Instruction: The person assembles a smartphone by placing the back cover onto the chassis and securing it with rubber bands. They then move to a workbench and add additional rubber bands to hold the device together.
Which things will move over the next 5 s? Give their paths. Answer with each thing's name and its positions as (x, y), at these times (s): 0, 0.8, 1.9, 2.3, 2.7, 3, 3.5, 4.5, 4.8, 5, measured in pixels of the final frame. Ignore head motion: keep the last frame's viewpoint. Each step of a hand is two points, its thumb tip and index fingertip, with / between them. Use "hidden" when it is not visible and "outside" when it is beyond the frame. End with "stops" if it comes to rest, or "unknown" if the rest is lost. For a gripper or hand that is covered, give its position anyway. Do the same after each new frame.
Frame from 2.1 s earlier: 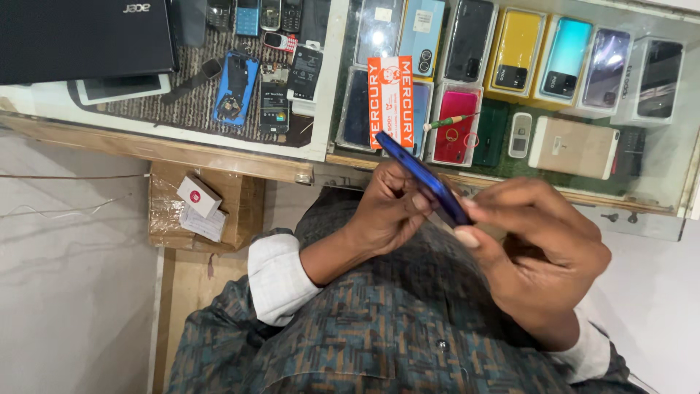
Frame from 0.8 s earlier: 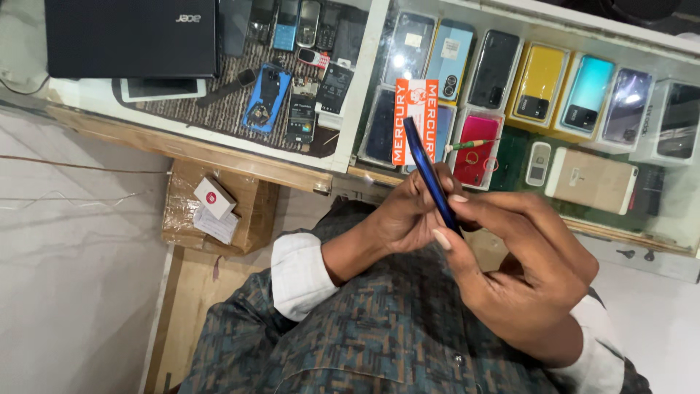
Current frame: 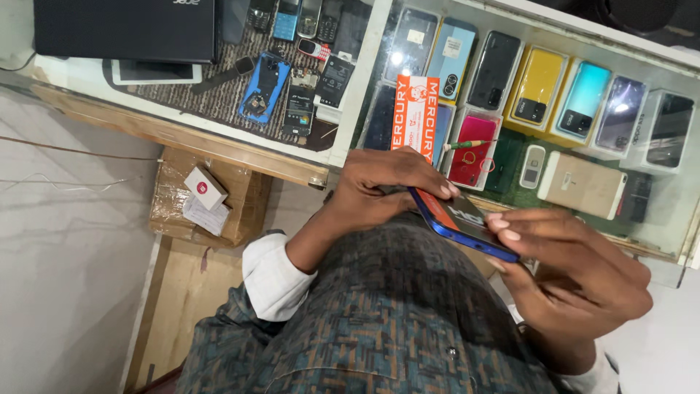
blue smartphone with black and orange HD+ screen film: (454, 219) (452, 211) (466, 213) (461, 205) (460, 205) (462, 205) (471, 225) (475, 217) (494, 227) (497, 231)
left hand: (432, 204)/(441, 190) (425, 205)/(446, 197) (441, 218)/(463, 202) (439, 216)/(461, 199) (439, 218)/(460, 200) (439, 217)/(461, 198) (454, 232)/(469, 210) (489, 241)/(500, 216) (483, 257)/(500, 230) (485, 260)/(500, 236)
right hand: (484, 238)/(509, 227) (485, 229)/(504, 220) (486, 238)/(531, 215) (483, 234)/(503, 225) (480, 237)/(516, 233) (477, 232)/(519, 219) (494, 227)/(510, 215) (491, 202)/(494, 191) (490, 213)/(494, 197) (486, 216)/(494, 197)

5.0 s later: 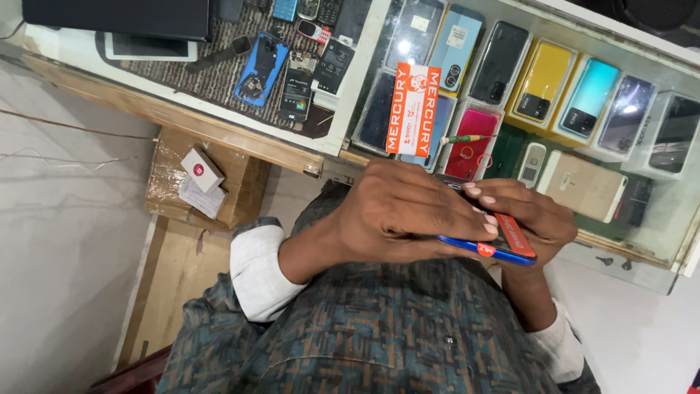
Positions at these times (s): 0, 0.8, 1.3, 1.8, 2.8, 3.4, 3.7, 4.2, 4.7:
blue smartphone with black and orange HD+ screen film: (485, 228) (495, 235) (504, 243) (509, 223) (496, 250) (494, 292) (502, 294) (486, 303) (479, 304)
left hand: (468, 257)/(484, 233) (482, 270)/(497, 239) (495, 274)/(501, 241) (493, 234)/(505, 180) (482, 260)/(493, 228) (486, 309)/(494, 279) (491, 308)/(503, 278) (475, 309)/(488, 283) (471, 315)/(482, 290)
right hand: (476, 212)/(485, 193) (488, 214)/(486, 198) (489, 223)/(478, 204) (494, 199)/(503, 186) (553, 287)/(592, 235) (533, 293)/(538, 268) (558, 304)/(549, 269) (541, 318)/(536, 272) (520, 316)/(525, 286)

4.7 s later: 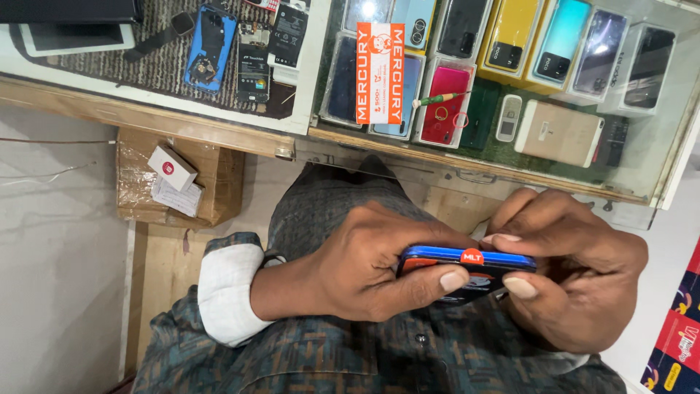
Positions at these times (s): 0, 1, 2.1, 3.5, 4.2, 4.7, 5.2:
blue smartphone with black and orange HD+ screen film: (466, 271) (479, 251) (455, 250) (465, 244) (408, 172) (362, 194) (369, 187)
left hand: (458, 285)/(467, 256) (484, 259)/(492, 231) (466, 259)/(472, 227) (464, 253)/(477, 218) (381, 161)/(381, 139) (364, 199)/(356, 194) (392, 175)/(392, 167)
right hand: (508, 278)/(512, 246) (552, 238)/(534, 213) (488, 240)/(515, 195) (488, 245)/(520, 209) (423, 173)/(435, 142) (392, 177)/(390, 147) (412, 159)/(406, 150)

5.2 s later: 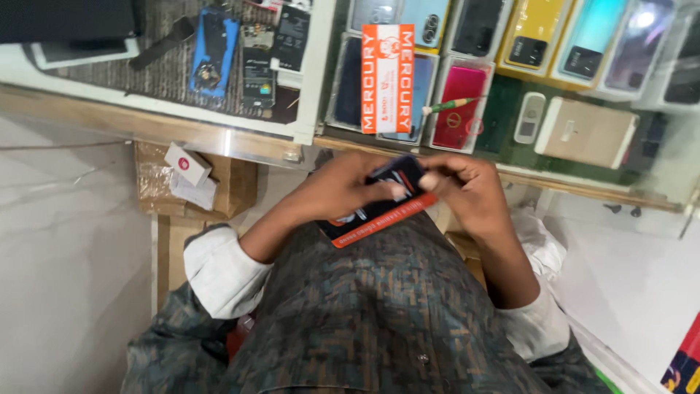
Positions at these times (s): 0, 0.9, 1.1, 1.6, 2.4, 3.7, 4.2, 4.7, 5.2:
blue smartphone with black and orange HD+ screen film: (377, 204) (419, 172) (418, 177) (454, 166) (434, 188) (422, 181) (347, 164) (356, 160) (408, 171)
pink rubber band: (475, 127) (479, 141) (476, 156) (511, 146) (474, 172) (452, 138) (351, 122) (361, 120) (424, 129)
yellow-green rubber band: (454, 120) hidden hidden hidden hidden hidden (452, 122) (458, 139) (458, 159)
left hand: (401, 194)/(401, 183) (444, 147)/(463, 127) (445, 158)/(458, 153) (487, 129)/(494, 126) (467, 185)/(464, 167) (418, 188)/(419, 180) (346, 169)/(347, 146) (354, 164)/(358, 141) (400, 181)/(406, 142)
right hand: (422, 175)/(416, 164) (462, 146)/(461, 137) (502, 156)/(486, 175) (539, 204)/(524, 187) (480, 182)/(461, 173) (475, 153)/(485, 117) (421, 103)/(425, 95) (429, 112)/(436, 97) (431, 138)/(423, 119)

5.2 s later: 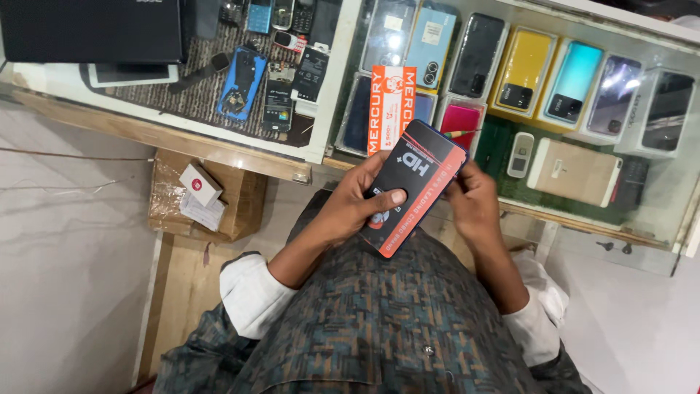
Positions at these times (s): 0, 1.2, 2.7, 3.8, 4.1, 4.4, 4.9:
blue smartphone with black and orange HD+ screen film: (411, 187) (408, 231) (479, 195) (457, 178) (458, 178) (460, 229) (462, 250)
pink rubber band: (427, 151) (442, 222) hidden (476, 125) (478, 128) (500, 212) (508, 255)
yellow-green rubber band: (456, 178) hidden hidden (462, 170) (466, 167) (466, 226) (477, 250)
left hand: (404, 193)/(411, 162) (398, 233)/(418, 227) (451, 210)/(464, 192) (463, 173)/(468, 152) (467, 176)/(469, 153) (454, 234)/(450, 226) (463, 261)/(443, 237)
right hand: (433, 160)/(426, 144) (452, 185)/(422, 185) (466, 209)/(470, 188) (494, 180)/(499, 174) (498, 177)/(509, 167) (588, 198)/(501, 162) (498, 236)/(469, 220)

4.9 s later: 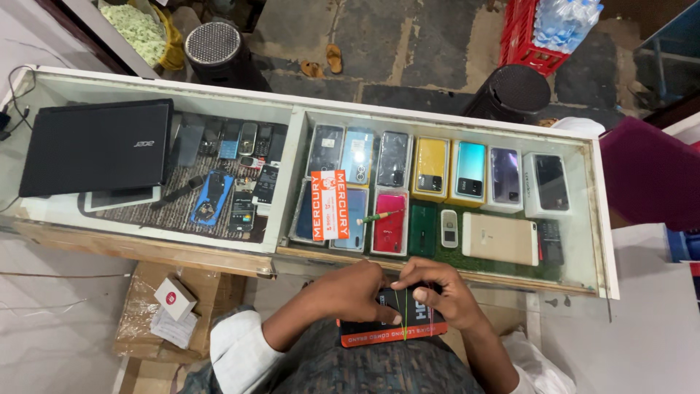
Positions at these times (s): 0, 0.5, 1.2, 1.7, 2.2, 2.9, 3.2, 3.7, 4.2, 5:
blue smartphone with black and orange HD+ screen film: (392, 315) (415, 328) (409, 312) (335, 278) (295, 278) outside outside outside outside outside
pink rubber band: (430, 314) (455, 331) (448, 311) (373, 281) (329, 281) outside outside outside outside outside
yellow-green rubber band: (404, 313) (428, 327) (420, 310) (349, 274) (310, 278) outside outside outside outside outside
left hand: (392, 324)/(376, 306) (419, 336)/(402, 324) (410, 315)/(396, 309) (337, 282)/(329, 279) (293, 281)/(291, 277) outside/(321, 390) outside outside outside outside
right hand: (415, 296)/(396, 288) (437, 302)/(426, 301) (435, 363)/(436, 276) (350, 306)/(350, 236) (306, 311)/(315, 246) outside/(375, 374) outside outside outside outside

